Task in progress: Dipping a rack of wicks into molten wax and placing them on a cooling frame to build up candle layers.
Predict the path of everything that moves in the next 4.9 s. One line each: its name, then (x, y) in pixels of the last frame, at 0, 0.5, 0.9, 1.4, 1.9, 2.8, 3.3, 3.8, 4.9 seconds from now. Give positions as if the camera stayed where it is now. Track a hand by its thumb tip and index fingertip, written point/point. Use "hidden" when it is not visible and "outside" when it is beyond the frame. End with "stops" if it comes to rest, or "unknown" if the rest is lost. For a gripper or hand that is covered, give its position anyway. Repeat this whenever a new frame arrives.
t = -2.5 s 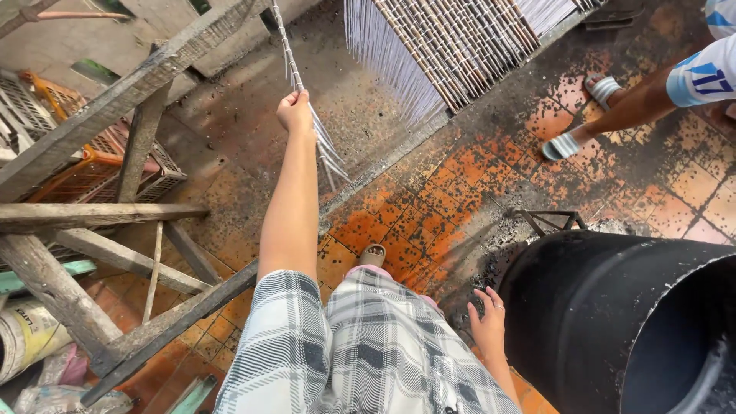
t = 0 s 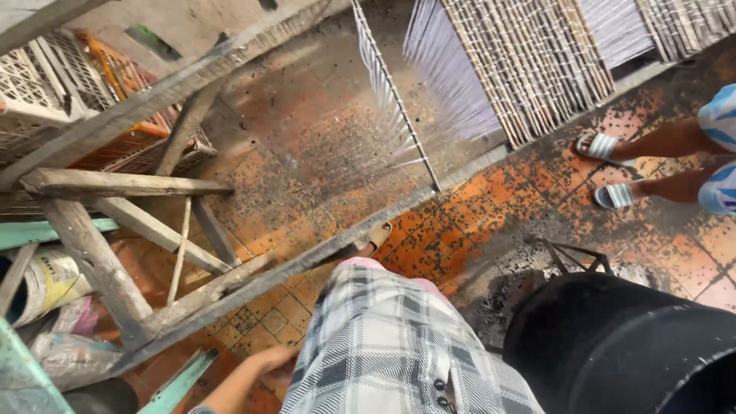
left hand: (277, 347)/(277, 356) (297, 324)/(301, 330) (334, 139)/(350, 129) (358, 59)/(366, 41) (363, 87)/(372, 75) (373, 65)/(371, 48) (362, 103)/(362, 87) (356, 98)/(357, 83) (360, 59)/(357, 42)
right hand: outside/(490, 412) (495, 248)/(492, 235) (443, 154)/(443, 136) (431, 142)/(431, 128) (447, 145)/(449, 131) (454, 139)/(453, 128) (458, 142)/(458, 131) (457, 142)/(457, 129) (428, 132)/(428, 118)

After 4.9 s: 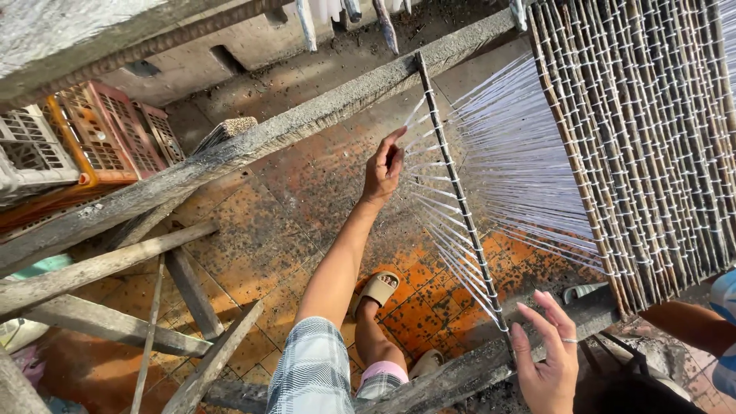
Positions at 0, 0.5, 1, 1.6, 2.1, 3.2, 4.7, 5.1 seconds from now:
wooden rod with white wicks: (573, 161) (573, 161) (573, 161) (558, 150) (536, 153) outside outside outside
left hand: (402, 154)/(402, 132) (397, 143)/(402, 121) (376, 169)/(376, 145) (331, 307)/(342, 291) (344, 342)/(358, 316) unknown
right hand: (518, 329)/(520, 308) (526, 323)/(529, 304) (530, 317)/(534, 299) (608, 295)/(631, 292) (579, 308)/(590, 306) outside outside outside

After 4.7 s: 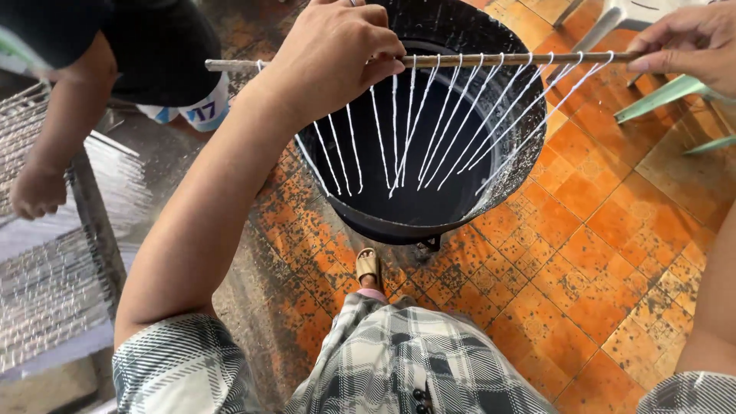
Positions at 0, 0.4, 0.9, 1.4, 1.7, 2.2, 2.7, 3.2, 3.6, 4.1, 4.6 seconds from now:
wooden rod with white wicks: (425, 63) (431, 2) (442, 42) (459, 69) (457, 69) (462, 74) (456, 77) (423, 108) (415, 169) (417, 165) (416, 161)
left hand: (403, 65)/(396, 62) outside (420, 44)/(414, 37) (428, 69)/(424, 67) (431, 69)/(424, 67) (434, 70)/(429, 68) (434, 70)/(430, 67) (409, 104)/(406, 98) (403, 167)/(401, 165) (404, 162)/(402, 161) (403, 158)/(400, 158)
right hand: (631, 67)/(630, 51) (616, 23)/(616, 15) (588, 42)/(588, 41) (500, 69)/(497, 40) (497, 71)/(496, 46) (501, 72)/(502, 52) (525, 82)/(537, 61) (463, 165)/(464, 153) (457, 152)/(462, 141) stops

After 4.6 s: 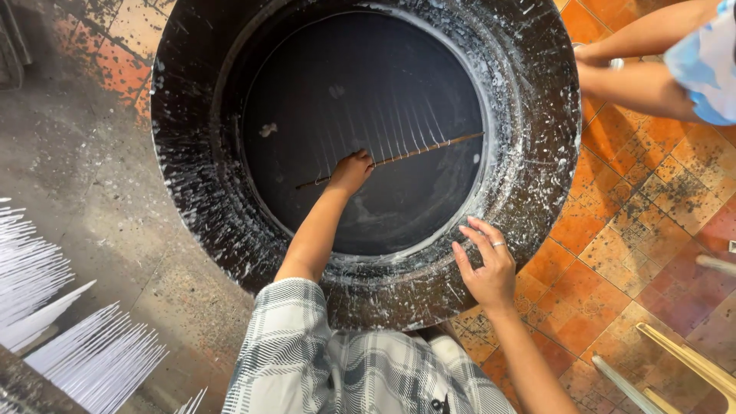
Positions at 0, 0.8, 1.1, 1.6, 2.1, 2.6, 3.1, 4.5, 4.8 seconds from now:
wooden rod with white wicks: (389, 161) (415, 252) (444, 354) (469, 369) (448, 272) (388, 129) (385, 168) (410, 264) (442, 323)
left hand: (371, 169)/(368, 169) (377, 241)/(371, 238) (392, 337)/(391, 335) (422, 366)/(408, 349) (400, 278)/(389, 278) (363, 139)/(355, 133) (366, 173)/(363, 171) (370, 255)/(359, 251) (372, 327)/(364, 288)
right hand: (456, 242)/(461, 230) (502, 278)/(499, 246) (538, 380)/(531, 367) (577, 390)/(565, 380) (532, 334)/(547, 297) (436, 288)/(433, 265) (434, 263)/(441, 246) (475, 287)/(464, 267) (504, 338)/(488, 323)

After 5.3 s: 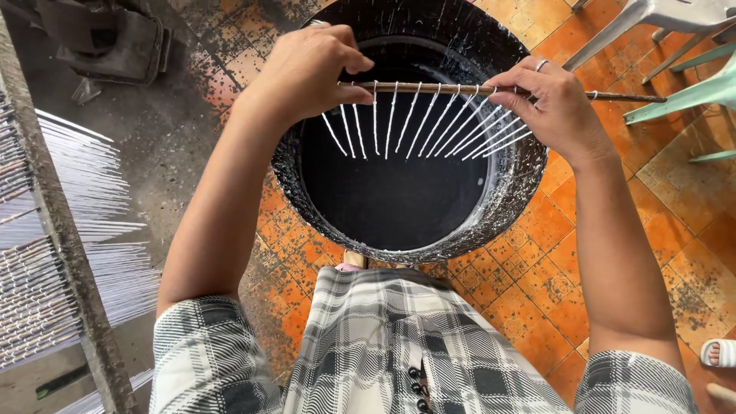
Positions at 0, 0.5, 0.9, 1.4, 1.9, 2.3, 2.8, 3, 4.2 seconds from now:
wooden rod with white wicks: (449, 91) (457, 102) (448, 99) (421, 57) (408, 148) (412, 174) (403, 171) (407, 157) (432, 104)
left hand: (370, 102)/(369, 70) (357, 110)/(358, 85) (413, 112)/(412, 96) (402, 60)/(402, 53) (391, 151)/(390, 148) (392, 175)/(390, 174) (391, 172)/(389, 172) (389, 161)/(387, 157) (410, 105)/(406, 104)
right hand: (494, 97)/(486, 87) (498, 109)/(489, 99) (476, 107)/(471, 94) (467, 134)/(479, 106) (445, 193)/(452, 180) (447, 186)/(452, 178) (446, 187)/(451, 181) (443, 193)/(449, 186) (450, 107)/(444, 96)

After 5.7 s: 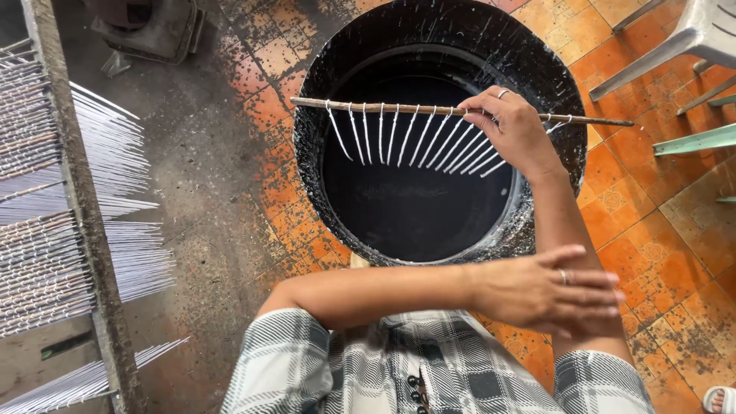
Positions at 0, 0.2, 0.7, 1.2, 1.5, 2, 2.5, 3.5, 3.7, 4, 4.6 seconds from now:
wooden rod with white wicks: (458, 113) (459, 110) (472, 78) (441, 123) (423, 169) (418, 178) (428, 148) (485, 97) (484, 107) (491, 112) (497, 115)
left hand: (565, 342)/(614, 318) (492, 334)/(463, 303) (460, 83)/(456, 76) (438, 127)/(437, 122) (419, 172)/(417, 167) (410, 180)/(409, 174) (423, 151)/(420, 145) (478, 107)/(468, 87) (452, 97)/(450, 66) (407, 105)/(409, 85) (388, 112)/(390, 96)
right hand: (466, 118)/(460, 111) (467, 115)/(460, 106) (481, 82)/(477, 71) (491, 193)/(490, 183) (482, 214)/(489, 202) (486, 208)/(492, 199) (485, 211)/(490, 205) (547, 110)/(548, 95) (547, 117)/(546, 103) (554, 120)/(553, 110) (576, 123)/(573, 113)

